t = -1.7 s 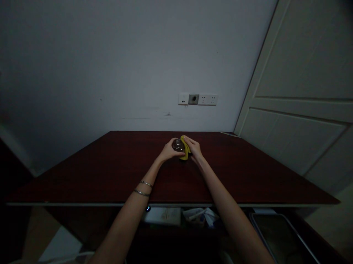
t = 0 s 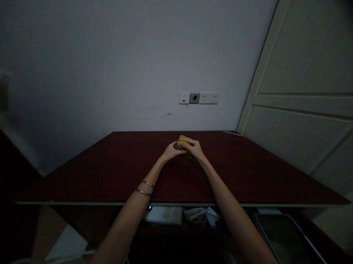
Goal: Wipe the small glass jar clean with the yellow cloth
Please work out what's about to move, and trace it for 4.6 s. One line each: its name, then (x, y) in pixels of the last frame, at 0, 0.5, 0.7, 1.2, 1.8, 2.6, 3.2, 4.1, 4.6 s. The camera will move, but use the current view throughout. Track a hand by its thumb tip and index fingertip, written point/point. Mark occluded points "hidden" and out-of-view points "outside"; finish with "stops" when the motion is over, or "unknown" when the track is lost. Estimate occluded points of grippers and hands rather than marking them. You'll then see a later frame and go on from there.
left hand: (186, 152)/(183, 144) (186, 153)/(183, 144) (185, 151)/(182, 143) (185, 150)/(182, 141) (182, 146)/(181, 144) (182, 154)/(182, 144) (185, 152)/(182, 142) (185, 155)/(180, 140) (184, 154)/(178, 138)

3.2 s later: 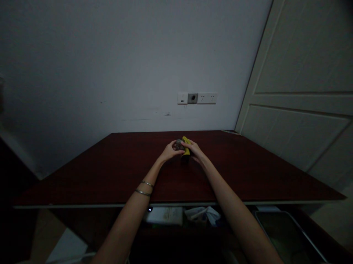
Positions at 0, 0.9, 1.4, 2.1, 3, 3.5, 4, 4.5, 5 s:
yellow cloth: (186, 146) (184, 142) (185, 146) (185, 145) (183, 143) (181, 140) (182, 140) (182, 140) (186, 145)

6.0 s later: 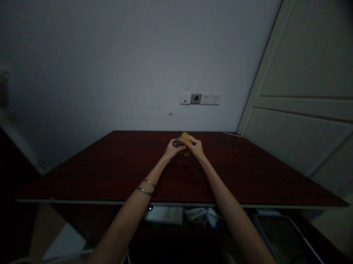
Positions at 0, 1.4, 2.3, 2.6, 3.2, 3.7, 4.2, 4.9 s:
yellow cloth: (185, 142) (189, 142) (186, 148) (186, 149) (187, 147) (184, 141) stops
left hand: (186, 147)/(179, 141) (181, 146)/(180, 142) (184, 154)/(180, 140) (185, 154)/(181, 141) (186, 157)/(184, 141) (186, 155)/(182, 141) (186, 154)/(181, 141) (185, 152)/(180, 140)

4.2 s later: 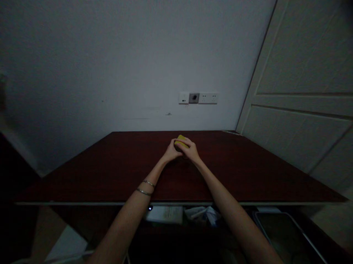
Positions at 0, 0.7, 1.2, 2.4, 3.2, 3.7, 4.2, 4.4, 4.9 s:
right hand: (179, 144)/(177, 140) (179, 143)/(178, 138) (178, 145)/(177, 141) (181, 142)/(180, 137) (185, 138)/(184, 134) (183, 148)/(181, 133) (182, 144)/(185, 132) (183, 141)/(184, 133) (182, 139)/(182, 134)

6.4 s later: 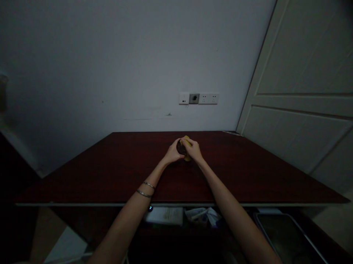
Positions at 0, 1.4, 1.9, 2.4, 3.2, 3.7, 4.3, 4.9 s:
yellow cloth: (187, 146) (184, 140) (186, 148) (189, 149) (184, 142) (183, 140) (187, 147) (189, 146)
left hand: (185, 156)/(183, 139) (185, 151)/(181, 140) (186, 150)/(183, 140) (187, 152)/(185, 142) (185, 149)/(183, 143) (184, 151)/(181, 143) (183, 148)/(180, 141) (185, 148)/(181, 140)

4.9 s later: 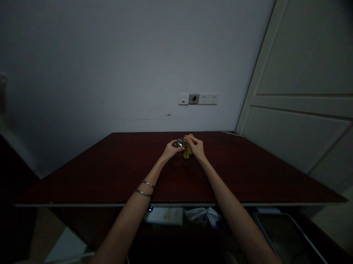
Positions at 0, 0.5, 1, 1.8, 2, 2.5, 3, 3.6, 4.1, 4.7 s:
left hand: (184, 148)/(180, 141) (179, 143)/(181, 146) (177, 143)/(182, 148) (184, 154)/(180, 145) (184, 152)/(179, 143) stops
right hand: (186, 139)/(184, 136) (179, 150)/(181, 135) (180, 147)/(183, 135) (180, 144)/(182, 139) (184, 140)/(182, 138) (181, 143)/(178, 141) (182, 143)/(183, 134) (181, 143)/(182, 138) stops

